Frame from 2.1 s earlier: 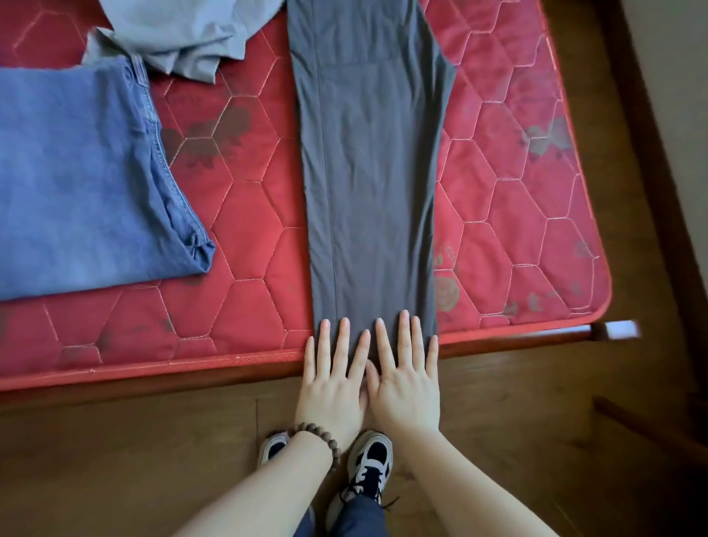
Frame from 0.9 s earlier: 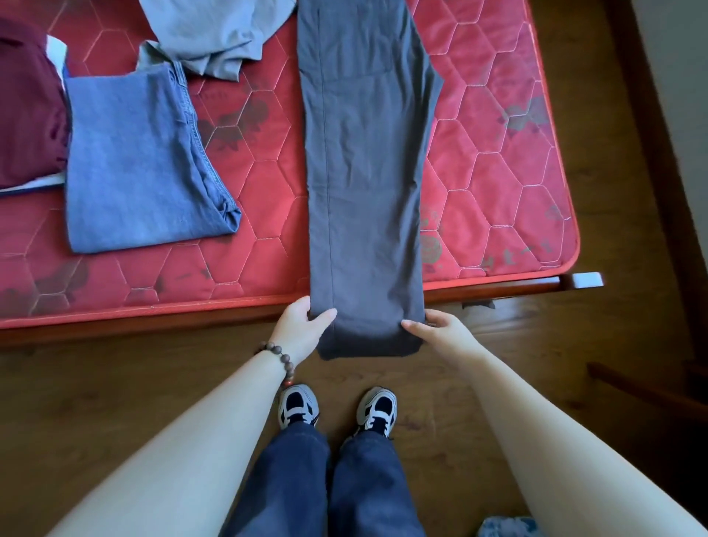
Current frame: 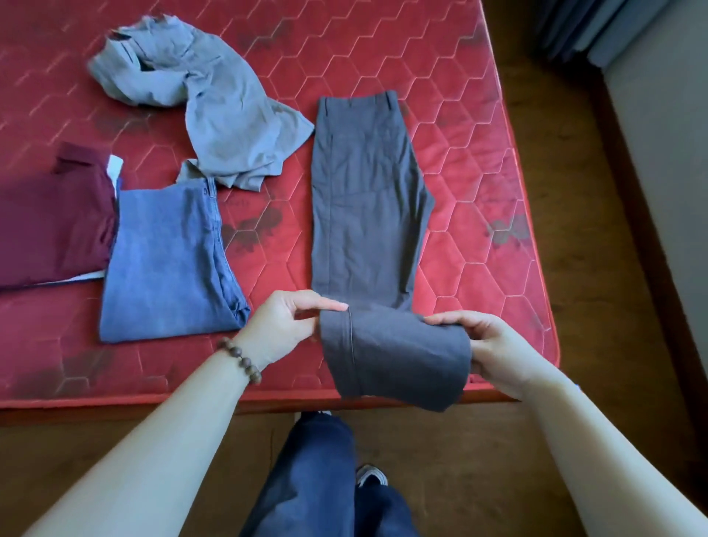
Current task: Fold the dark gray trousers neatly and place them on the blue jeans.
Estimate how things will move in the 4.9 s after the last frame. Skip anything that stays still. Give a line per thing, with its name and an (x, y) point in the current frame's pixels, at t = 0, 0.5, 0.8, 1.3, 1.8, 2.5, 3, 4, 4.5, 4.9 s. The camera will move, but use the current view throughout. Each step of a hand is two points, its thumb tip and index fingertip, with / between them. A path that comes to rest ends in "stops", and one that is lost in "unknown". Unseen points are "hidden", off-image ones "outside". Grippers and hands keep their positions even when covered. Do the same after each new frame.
dark gray trousers: (371, 249) (368, 216) (367, 215) (366, 222) (367, 226) (366, 235) (365, 246) stops
left hand: (323, 322)/(346, 305) (324, 267)/(328, 274) (333, 309)/(336, 307) (321, 293)/(332, 284) (327, 288)/(331, 290) (328, 346)/(333, 341) (333, 348)/(327, 358) (324, 310)/(316, 323) (349, 275)/(352, 258) (340, 292)/(330, 264)
right hand: (440, 348)/(424, 326) (394, 250)/(396, 264) (398, 312)/(397, 310) (408, 306)/(384, 281) (405, 221)/(409, 226) (390, 348)/(389, 347) (393, 352)/(394, 355) (392, 320)/(397, 326) (361, 279)/(359, 259) (375, 293)/(387, 267)

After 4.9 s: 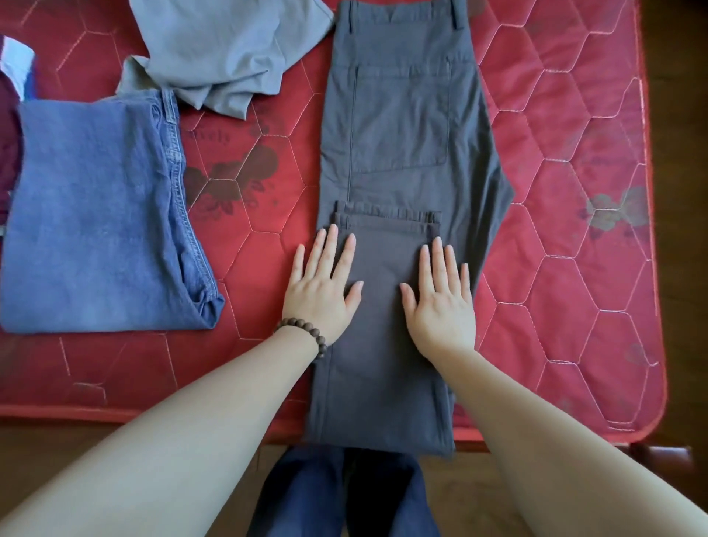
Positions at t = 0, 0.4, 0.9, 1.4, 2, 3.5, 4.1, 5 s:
dark gray trousers: (404, 221) (404, 221) (404, 226) (403, 223) (403, 223) (404, 173) (407, 148) (412, 121)
left hand: (356, 281)/(345, 237) (335, 396)/(335, 363) (332, 427)/(337, 404) (366, 392)/(368, 349) (377, 293)/(378, 252) (349, 198)/(353, 212) (334, 106)/(331, 135) (383, 111)/(379, 73)
right hand: (406, 285)/(429, 248) (419, 402)/(425, 360) (427, 422)/(432, 386) (382, 395)/(387, 353) (385, 299)/(391, 260) (435, 206)/(444, 225) (454, 124)/(454, 131) (422, 92)/(425, 60)

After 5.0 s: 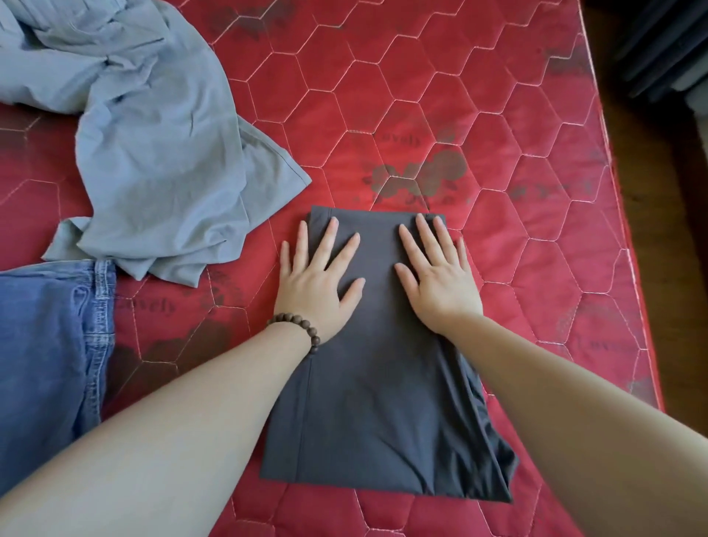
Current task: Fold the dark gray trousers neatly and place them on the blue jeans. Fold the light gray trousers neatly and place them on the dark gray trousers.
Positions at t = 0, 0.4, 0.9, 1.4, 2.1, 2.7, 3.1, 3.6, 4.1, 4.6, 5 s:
dark gray trousers: (385, 360) (385, 360) (381, 364) (272, 455) (309, 440) (309, 440) (309, 440) (309, 440) (156, 309) outside (51, 250)
folded blue jeans: (46, 354) (46, 354) (46, 354) (46, 354) (30, 412) outside outside (244, 511) outside outside outside
left hand: (357, 281)/(353, 239) (368, 394)/(365, 343) (324, 402)/(311, 355) (201, 515)/(186, 458) outside outside outside/(135, 517) (201, 519)/(201, 454) (119, 516)/(115, 456) outside outside
right hand: (400, 264)/(404, 227) (379, 409)/(375, 360) (423, 392)/(436, 352) (327, 483)/(344, 434) (34, 462)/(73, 387) (56, 535)/(34, 446) outside/(267, 479) (328, 511)/(346, 450) (274, 521)/(263, 444) (19, 474)/(1, 403) (53, 485)/(55, 406)

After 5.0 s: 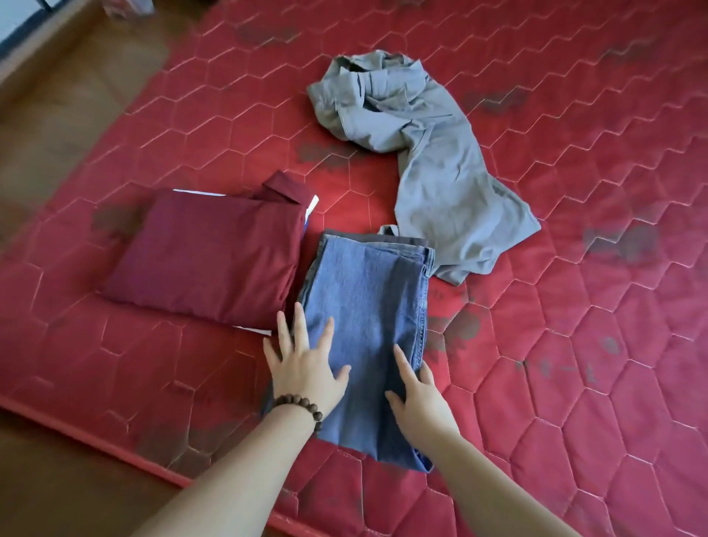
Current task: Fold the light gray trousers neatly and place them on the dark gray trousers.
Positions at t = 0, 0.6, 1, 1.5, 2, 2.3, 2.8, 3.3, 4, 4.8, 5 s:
folded blue jeans: (363, 343) (463, 333) (463, 333) (463, 333) (463, 333) (463, 333) (463, 333) (463, 333) hidden hidden hidden
light gray trousers: (431, 155) (431, 155) (435, 162) (501, 240) (503, 304) (503, 304) (496, 282) (676, 255) hidden hidden hidden
left hand: (349, 361)/(331, 312) (460, 270)/(441, 220) (453, 256)/(453, 243) (551, 381)/(554, 368) (577, 361)/(554, 326) (487, 221)/(440, 183) (456, 210)/(425, 210) (690, 147)/(687, 111) unknown
right hand: (391, 388)/(396, 341) (468, 280)/(471, 233) (488, 261)/(475, 255) (594, 384)/(577, 374) (575, 399)/(570, 374) (508, 256)/(532, 212) (512, 239)/(510, 209) outside unknown

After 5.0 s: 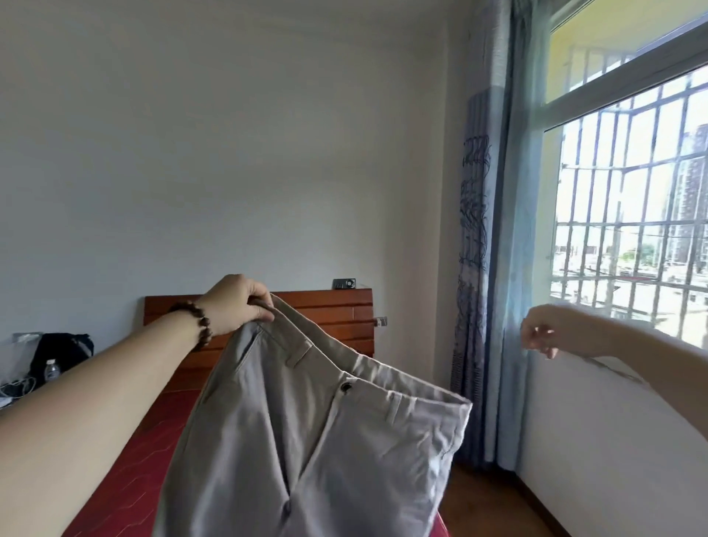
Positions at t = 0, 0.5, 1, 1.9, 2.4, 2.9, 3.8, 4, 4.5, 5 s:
light gray trousers: (310, 443) (268, 427) (281, 417) (326, 425) (334, 447) (366, 438) (373, 418) (365, 404) (361, 363) (354, 378)
left hand: (270, 320)/(272, 314) (271, 307)/(270, 305) (263, 317)/(243, 307) (300, 259)/(280, 268) (240, 318)/(215, 325) (246, 323)/(229, 313) (352, 276)/(378, 294) (366, 299)/(363, 296) (326, 264)/(310, 244) (336, 275)/(338, 271)
right hand: (535, 344)/(531, 349) (287, 362)/(284, 321) (313, 314)/(314, 322) (418, 420)/(426, 415) (451, 356)/(469, 354) (492, 324)/(487, 315) (380, 292)/(357, 305) (387, 277)/(352, 289) (362, 274)/(382, 265) (349, 281)/(332, 232)

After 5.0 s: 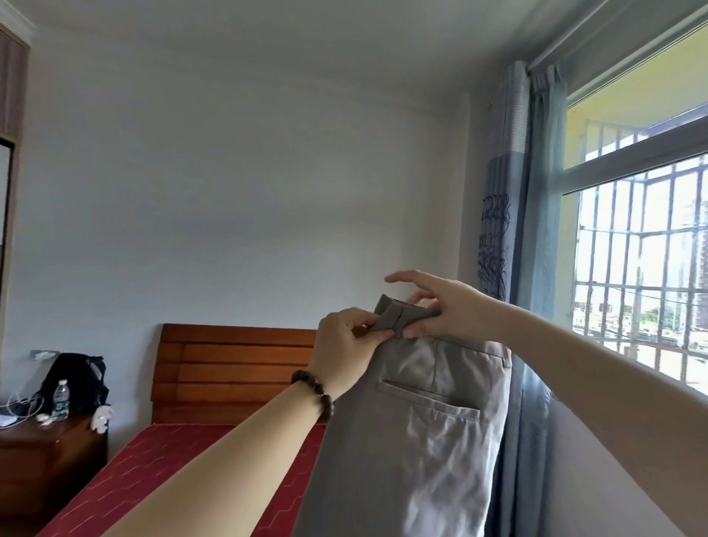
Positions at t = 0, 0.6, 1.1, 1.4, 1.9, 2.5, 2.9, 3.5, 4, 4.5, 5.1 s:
light gray trousers: (409, 432) (392, 439) outside outside outside outside outside outside outside outside outside
left hand: (389, 328)/(392, 326) (360, 394)/(356, 392) (397, 484)/(392, 479) outside/(467, 447) outside outside outside (352, 530)/(349, 523) outside outside outside
right hand: (402, 335)/(387, 288) (397, 312)/(386, 288) (435, 356)/(436, 345) (499, 394)/(506, 382) outside outside outside outside/(412, 536) outside outside outside

